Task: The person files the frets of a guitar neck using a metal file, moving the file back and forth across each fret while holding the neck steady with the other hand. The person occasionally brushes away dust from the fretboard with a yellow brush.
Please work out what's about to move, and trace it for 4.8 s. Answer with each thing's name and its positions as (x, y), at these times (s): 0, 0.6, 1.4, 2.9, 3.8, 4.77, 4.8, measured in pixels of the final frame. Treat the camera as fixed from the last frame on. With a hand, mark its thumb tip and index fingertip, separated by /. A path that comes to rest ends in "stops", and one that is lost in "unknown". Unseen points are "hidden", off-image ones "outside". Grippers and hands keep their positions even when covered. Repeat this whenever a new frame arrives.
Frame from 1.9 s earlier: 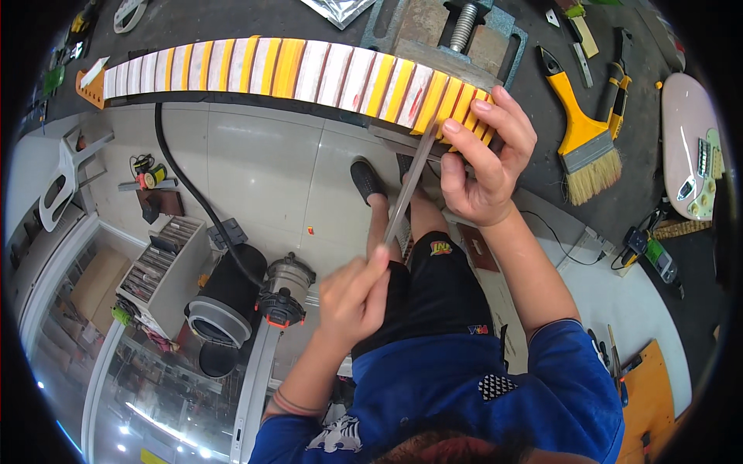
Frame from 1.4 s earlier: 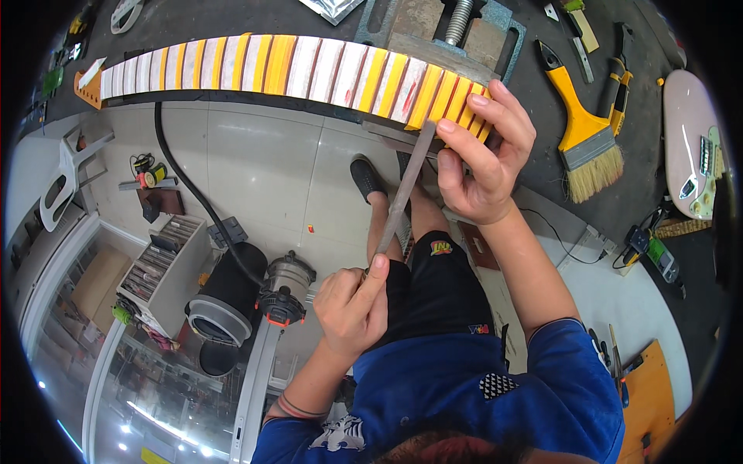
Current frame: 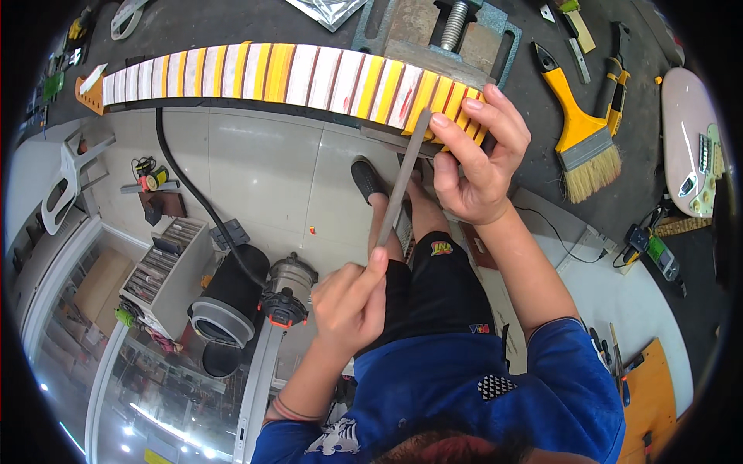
metal file: (402, 183) (429, 104) (402, 179) (433, 77) (430, 88) (446, 58) (440, 78)
left hand: (372, 261)/(385, 231) (389, 232)/(405, 188) (379, 259)/(389, 227) (399, 212)/(411, 168) (391, 215)/(405, 176) (403, 198)/(416, 159) (397, 213)/(408, 177)

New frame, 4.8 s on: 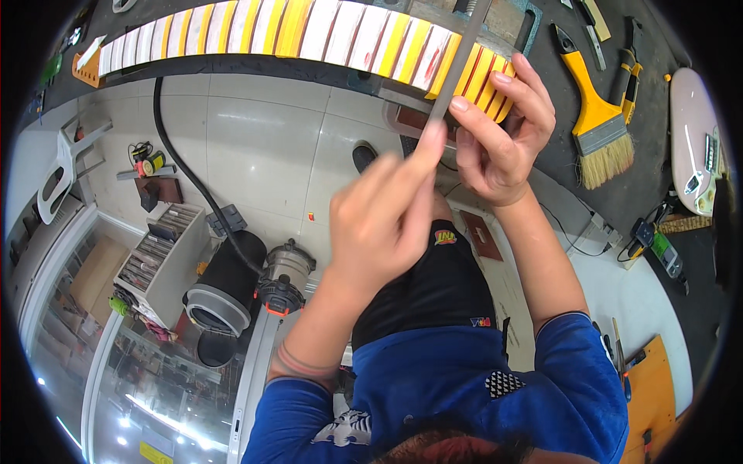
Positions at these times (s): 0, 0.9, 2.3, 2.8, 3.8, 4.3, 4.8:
metal file: (463, 51) (445, 91) (410, 174) (457, 71) (412, 172) (415, 164) (416, 158)
left hand: (412, 189)/(428, 149) (403, 198)/(420, 160) (381, 254)/(389, 231) (408, 188)/(427, 149) (383, 250)/(392, 226) (387, 244)/(402, 211) (393, 236)/(405, 202)

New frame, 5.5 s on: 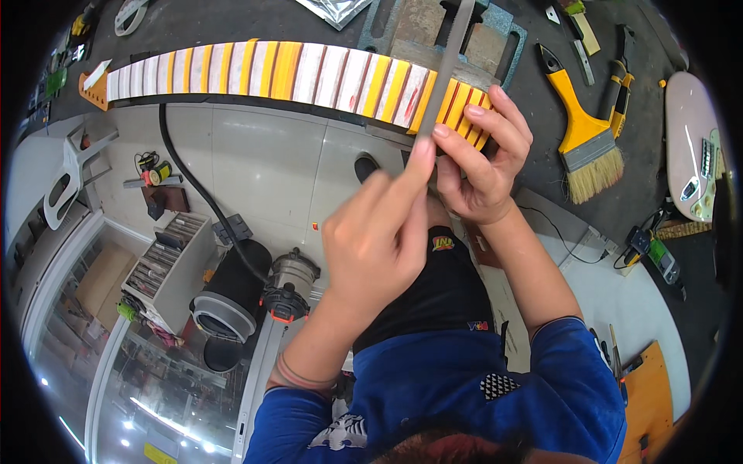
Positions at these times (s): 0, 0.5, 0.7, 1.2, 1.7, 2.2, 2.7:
metal file: (447, 65) (440, 100) (416, 157) (429, 124) (444, 87) (450, 61) (452, 54)
left hand: (406, 203)/(422, 160) (395, 217)/(412, 178) (386, 250)/(398, 215) (391, 237)/(402, 201) (406, 217)/(419, 174) (411, 198)/(423, 151) (417, 192)/(430, 143)

